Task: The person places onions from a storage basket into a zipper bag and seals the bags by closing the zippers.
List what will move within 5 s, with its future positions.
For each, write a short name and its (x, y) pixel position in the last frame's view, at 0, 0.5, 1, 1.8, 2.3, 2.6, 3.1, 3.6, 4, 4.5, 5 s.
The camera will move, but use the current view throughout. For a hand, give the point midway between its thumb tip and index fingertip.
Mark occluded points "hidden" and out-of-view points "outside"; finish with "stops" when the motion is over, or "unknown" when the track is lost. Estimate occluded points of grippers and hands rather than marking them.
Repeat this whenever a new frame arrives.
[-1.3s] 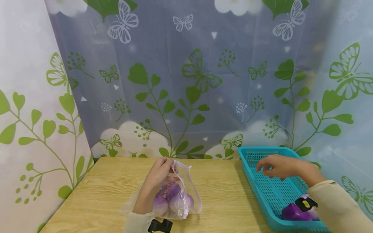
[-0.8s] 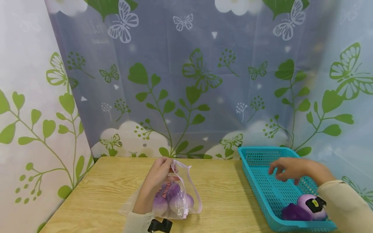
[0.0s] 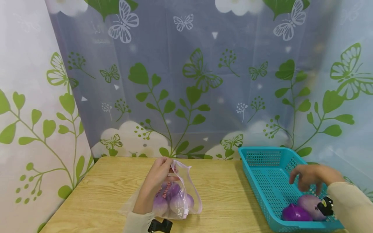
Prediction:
pale lilac onion: (311, 206) (311, 206) (311, 207) (306, 204) (304, 203) (301, 196) (293, 183) (282, 171) (270, 168) (257, 165) (245, 166)
right hand: (290, 182) (296, 186) (297, 191) (292, 192) (290, 190) (288, 185) (283, 172) (272, 163) (261, 159) (250, 158) (239, 158)

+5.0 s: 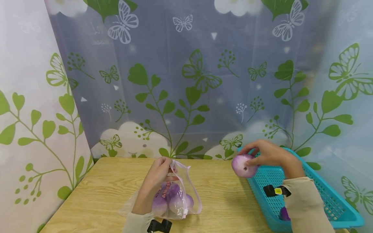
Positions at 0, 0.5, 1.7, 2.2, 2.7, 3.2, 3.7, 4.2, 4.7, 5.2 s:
pale lilac onion: (245, 166) (234, 169) (209, 176) (205, 182) (200, 186) (198, 185) (198, 184) (196, 180) (189, 181) (181, 180)
right hand: (238, 158) (229, 162) (207, 168) (204, 174) (198, 176) (196, 177) (196, 175) (195, 171) (190, 174) (186, 174)

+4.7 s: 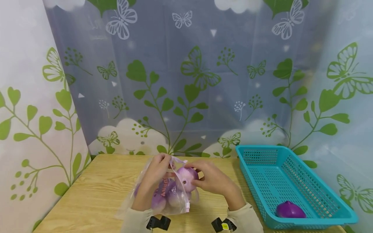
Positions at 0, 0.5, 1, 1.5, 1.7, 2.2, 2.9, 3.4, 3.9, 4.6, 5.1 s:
pale lilac onion: (186, 179) (179, 178) (175, 178) stops
dark purple onion: (290, 210) (290, 210) (290, 210) (290, 210) (290, 210) (290, 210) (290, 210) (290, 210) (289, 210) (284, 199) (281, 183)
right hand: (188, 172) (184, 172) (184, 176) (190, 173) (197, 171) (220, 174) (264, 186) (270, 199) (271, 203) (268, 192) (269, 176)

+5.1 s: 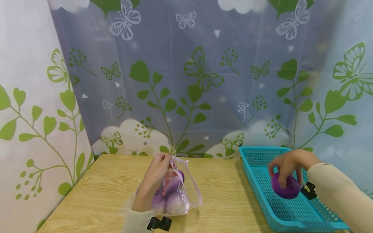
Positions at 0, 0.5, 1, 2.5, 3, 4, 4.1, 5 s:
dark purple onion: (286, 185) (270, 175) (255, 169) (213, 168) (202, 170) (192, 177) (190, 178) (180, 179)
right hand: (273, 178) (260, 169) (245, 164) (210, 164) (201, 166) (190, 173) (189, 173) (182, 174)

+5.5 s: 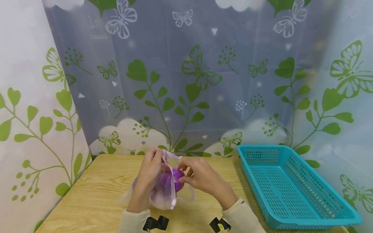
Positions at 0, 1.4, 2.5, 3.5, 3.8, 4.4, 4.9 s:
clear plastic zipper bag: (163, 188) (168, 188) (182, 173) (176, 177) (177, 174) (175, 173) (175, 168)
dark purple onion: (173, 180) (177, 193) (191, 172) (194, 153) (191, 155) (190, 157) (186, 164)
left hand: (166, 151) (168, 152) (173, 167) (151, 142) (153, 142) (142, 142) (144, 141)
right hand: (179, 173) (181, 161) (202, 147) (211, 146) (207, 147) (211, 140) (211, 139)

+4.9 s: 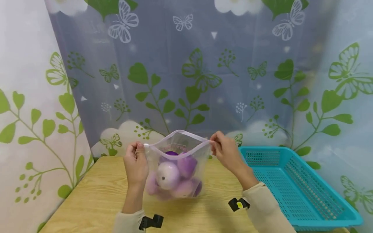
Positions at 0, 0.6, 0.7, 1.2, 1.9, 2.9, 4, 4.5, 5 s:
clear plastic zipper bag: (175, 169) (179, 174) (179, 174) (182, 174) (183, 180) (183, 182) (183, 183) (178, 179) (182, 177)
dark purple onion: (187, 165) (190, 168) (190, 168) (194, 170) (196, 173) (193, 172) (194, 171) (194, 170) (198, 170)
left hand: (145, 143) (150, 144) (153, 145) (159, 146) (163, 149) (163, 150) (159, 150) (146, 149) (153, 152)
right hand: (211, 140) (212, 146) (212, 146) (214, 146) (182, 146) (166, 151) (167, 154) (179, 151) (187, 152)

